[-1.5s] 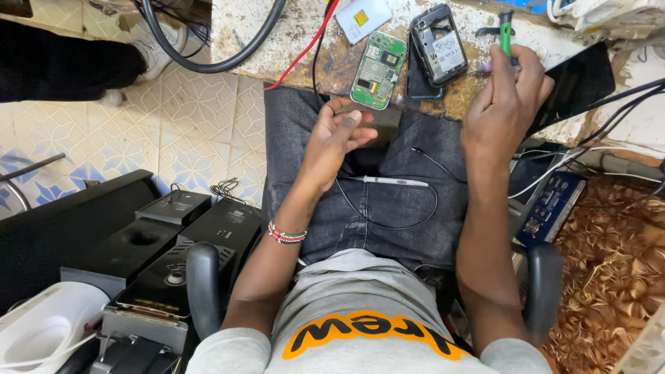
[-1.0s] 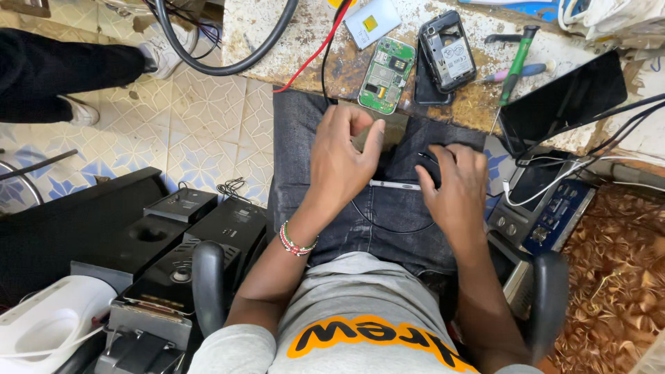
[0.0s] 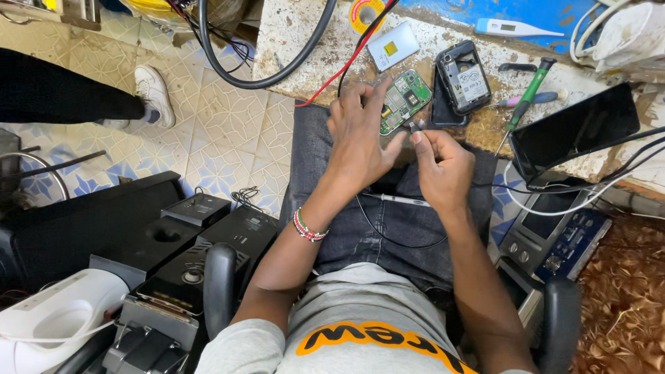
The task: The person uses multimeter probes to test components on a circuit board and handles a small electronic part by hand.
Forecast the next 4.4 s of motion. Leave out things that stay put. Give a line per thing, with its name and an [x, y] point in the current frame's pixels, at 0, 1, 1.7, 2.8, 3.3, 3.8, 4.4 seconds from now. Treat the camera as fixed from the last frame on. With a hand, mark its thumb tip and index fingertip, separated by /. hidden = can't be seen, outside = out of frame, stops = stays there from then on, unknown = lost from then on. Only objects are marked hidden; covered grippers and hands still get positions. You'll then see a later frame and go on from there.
grey multimeter probe with red lead: [325, 85] [325, 85] [325, 85] [325, 85] [325, 85] [325, 85] [337, 114]
left hand: [394, 140]/[387, 79] [398, 130]/[389, 84] [399, 130]/[389, 83] [400, 129]/[391, 84] [400, 130]/[391, 84] [403, 131]/[381, 80] [353, 137]/[324, 99]
right hand: [421, 134]/[414, 138] [415, 132]/[412, 134] [416, 133]/[425, 128] [413, 131]/[420, 129] [412, 131]/[419, 129] [418, 133]/[424, 130] [389, 177]/[383, 173]

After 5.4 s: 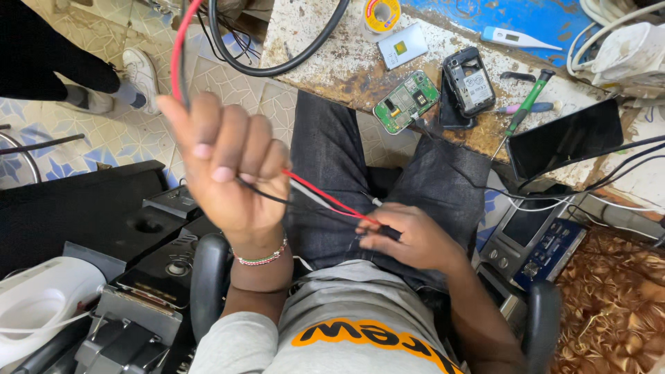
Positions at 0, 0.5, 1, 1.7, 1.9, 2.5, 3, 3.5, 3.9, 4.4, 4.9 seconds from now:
grey multimeter probe with black lead: [380, 208] [418, 194] [384, 275] [391, 236] [401, 233] [398, 216] [416, 203] [427, 195] [415, 186] stops
grey multimeter probe with red lead: [315, 196] [382, 207] [366, 161] [386, 209] [389, 194] [346, 163] [339, 146] [342, 149] stops
left hand: [174, 110]/[219, 157] [375, 282]/[368, 134] [406, 200]/[393, 206] [413, 232]/[423, 203] [395, 199]/[416, 164] [389, 177]/[391, 160] [382, 132]/[378, 122] [386, 129]/[376, 129] stops
right hand: [362, 250]/[374, 240] [423, 236]/[396, 225] [349, 277]/[343, 248] [390, 227]/[384, 207] [401, 187]/[385, 177] [393, 171]/[395, 160] [407, 167]/[409, 150] [415, 161]/[410, 133] [397, 154]/[407, 141] stops

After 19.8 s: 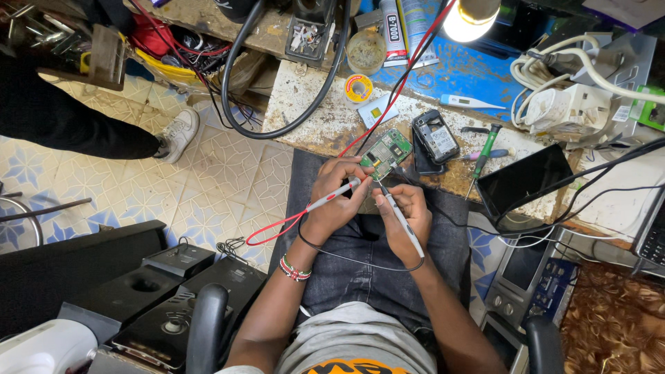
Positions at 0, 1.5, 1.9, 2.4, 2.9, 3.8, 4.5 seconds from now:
grey multimeter probe with black lead: [403, 221] [403, 220] [406, 224] [389, 147] [368, 146] [382, 149] [401, 158]
grey multimeter probe with red lead: [334, 194] [333, 196] [331, 196] [334, 184] [295, 166] [328, 145] [317, 130]
silver phone battery with yellow sticker: [377, 110] [377, 110] [377, 110] [377, 110] [375, 116] [372, 126] [369, 118]
left hand: [370, 177]/[362, 177] [369, 178]/[361, 178] [368, 173]/[359, 172] [367, 167]/[373, 161] [319, 143]/[311, 135] [369, 132]/[362, 126] [358, 125]/[355, 122]
right hand: [379, 198]/[390, 192] [378, 195]/[390, 188] [383, 199]/[394, 191] [368, 134]/[380, 110] [368, 122]/[361, 107] [367, 130]/[368, 116] [391, 126]/[378, 114]

